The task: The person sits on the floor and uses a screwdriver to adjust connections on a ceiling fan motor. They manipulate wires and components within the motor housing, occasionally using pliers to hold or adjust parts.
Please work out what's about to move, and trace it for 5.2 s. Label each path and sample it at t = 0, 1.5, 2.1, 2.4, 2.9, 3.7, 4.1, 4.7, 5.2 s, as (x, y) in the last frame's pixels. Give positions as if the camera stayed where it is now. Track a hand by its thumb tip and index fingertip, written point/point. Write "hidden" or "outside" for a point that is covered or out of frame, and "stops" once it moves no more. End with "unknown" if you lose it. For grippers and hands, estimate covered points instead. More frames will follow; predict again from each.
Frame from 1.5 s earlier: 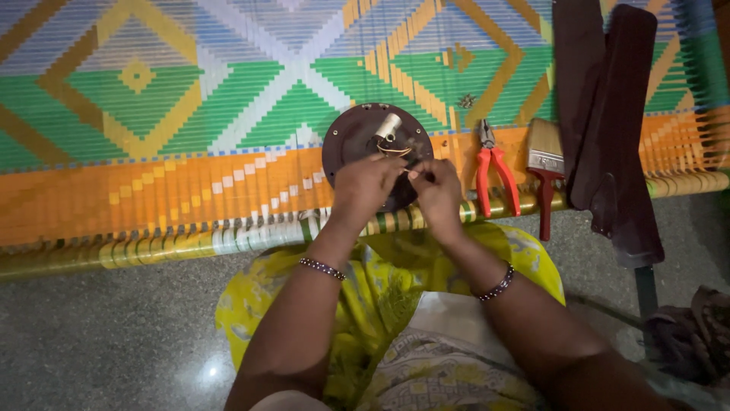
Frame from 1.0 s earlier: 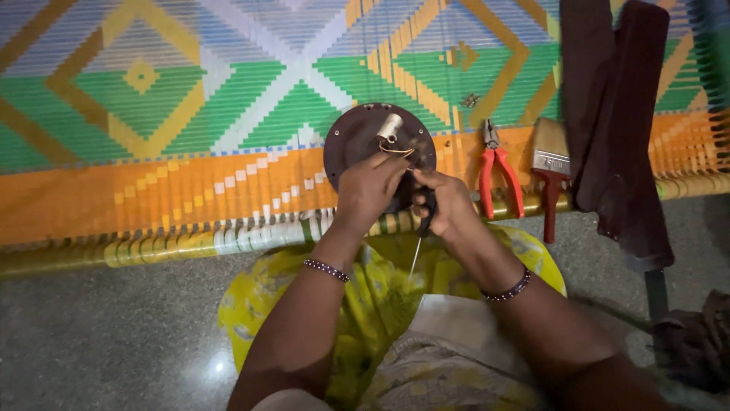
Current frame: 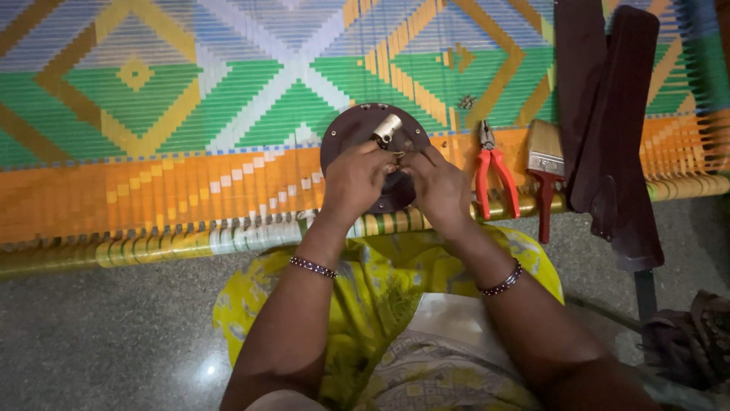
black-handled screwdriver: hidden (426, 215) (437, 214) (443, 214) (432, 214) hidden hidden hidden hidden
small grey wire connector block: (409, 148) (413, 146) (413, 153) (412, 152) (402, 167) (411, 158) stops
left hand: (386, 165)/(393, 158) (389, 164)/(389, 173) (387, 166)/(387, 169) (383, 160)/(386, 167) (388, 156)/(390, 161) (390, 157)/(395, 160) stops
right hand: (409, 167)/(404, 163) (411, 170)/(413, 173) (427, 162)/(431, 150) (412, 160)/(410, 154) (409, 172)/(412, 162) (412, 166)/(419, 153) stops

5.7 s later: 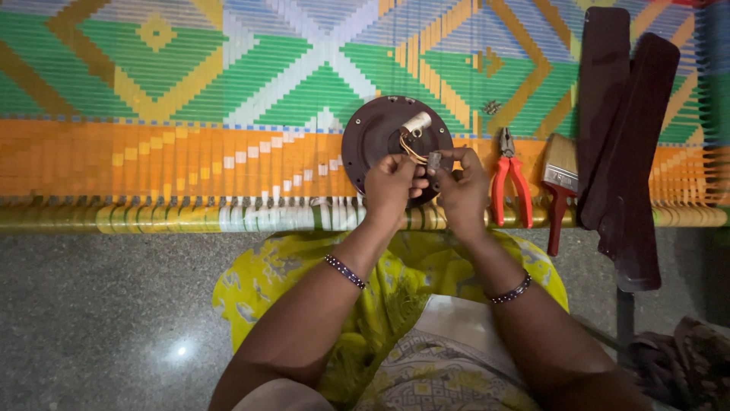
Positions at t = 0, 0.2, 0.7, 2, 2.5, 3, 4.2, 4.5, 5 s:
left hand: (410, 157)/(415, 163) (412, 158)/(415, 163) (412, 157)/(417, 161) (417, 156)/(420, 160) (418, 157)/(422, 160) (418, 157)/(422, 160) (419, 156)/(429, 161) (414, 154)/(428, 156) (417, 156)/(431, 147)

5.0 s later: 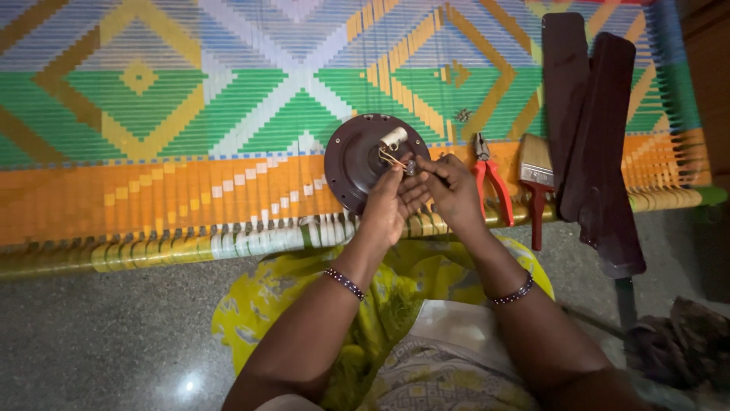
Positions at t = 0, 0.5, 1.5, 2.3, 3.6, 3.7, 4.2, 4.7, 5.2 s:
black-handled screwdriver: hidden (468, 187) (447, 203) (435, 291) (435, 172) (436, 172) (434, 169) stops
left hand: (397, 166)/(411, 157) (394, 165)/(410, 159) (394, 163)/(408, 157) (393, 161)/(407, 155) (401, 167)/(406, 174) (402, 168)/(404, 175) (397, 167)/(391, 166) (395, 168)/(396, 161) (396, 170)/(396, 162)
right hand: (424, 176)/(420, 160) (472, 164)/(485, 127) (449, 174)/(441, 153) (412, 245)/(412, 251) (415, 174)/(423, 156) (416, 174)/(424, 156) (414, 172)/(420, 154) stops

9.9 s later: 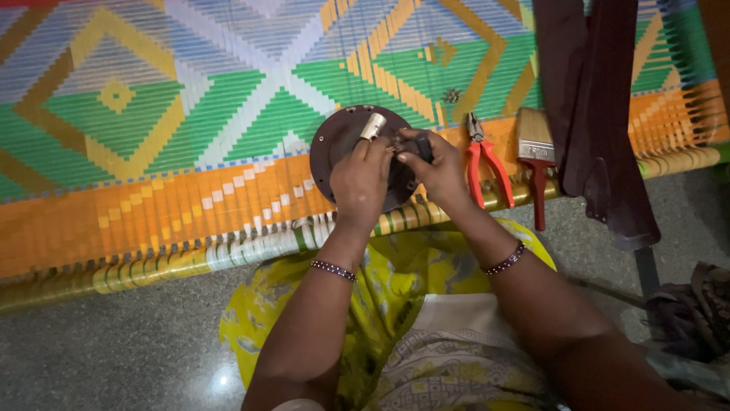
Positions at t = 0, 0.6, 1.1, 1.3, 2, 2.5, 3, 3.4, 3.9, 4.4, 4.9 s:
black-handled screwdriver: (423, 148) (424, 146) (424, 147) (424, 147) (423, 147) (424, 146) (423, 147) (421, 151) (421, 151) (466, 143) (451, 148)
right hand: (402, 156)/(404, 133) (401, 154)/(404, 135) (401, 157)/(403, 137) (401, 157)/(403, 137) (400, 157)/(402, 137) (401, 154)/(403, 135) (399, 153)/(403, 135) (400, 153)/(401, 133) (403, 155)/(403, 132) (473, 120)/(471, 112) (434, 160)/(450, 128)

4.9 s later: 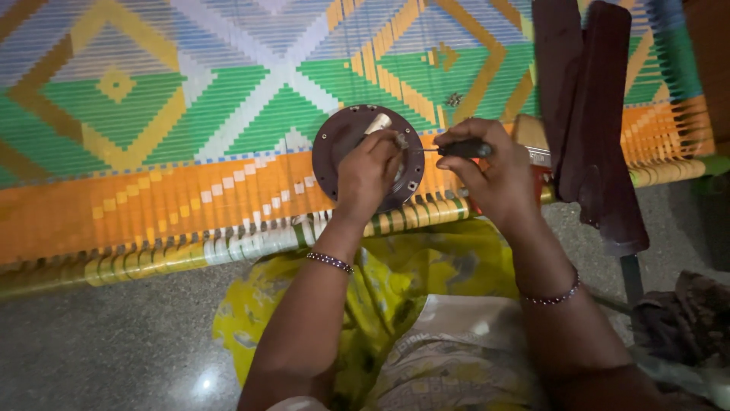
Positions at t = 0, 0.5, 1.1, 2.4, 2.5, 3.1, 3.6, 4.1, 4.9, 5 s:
black-handled screwdriver: (456, 150) (447, 140) (446, 136) (427, 156) (428, 157) (421, 154) (411, 152) (420, 153) (421, 144) (423, 139)
right hand: (439, 160)/(456, 130) (423, 149)/(453, 126) (420, 146)/(451, 125) (411, 166)/(421, 134) (408, 166)/(421, 135) (411, 161)/(421, 139) (402, 160)/(412, 139) (405, 163)/(414, 141) (419, 147)/(422, 122) (433, 146)/(427, 119)

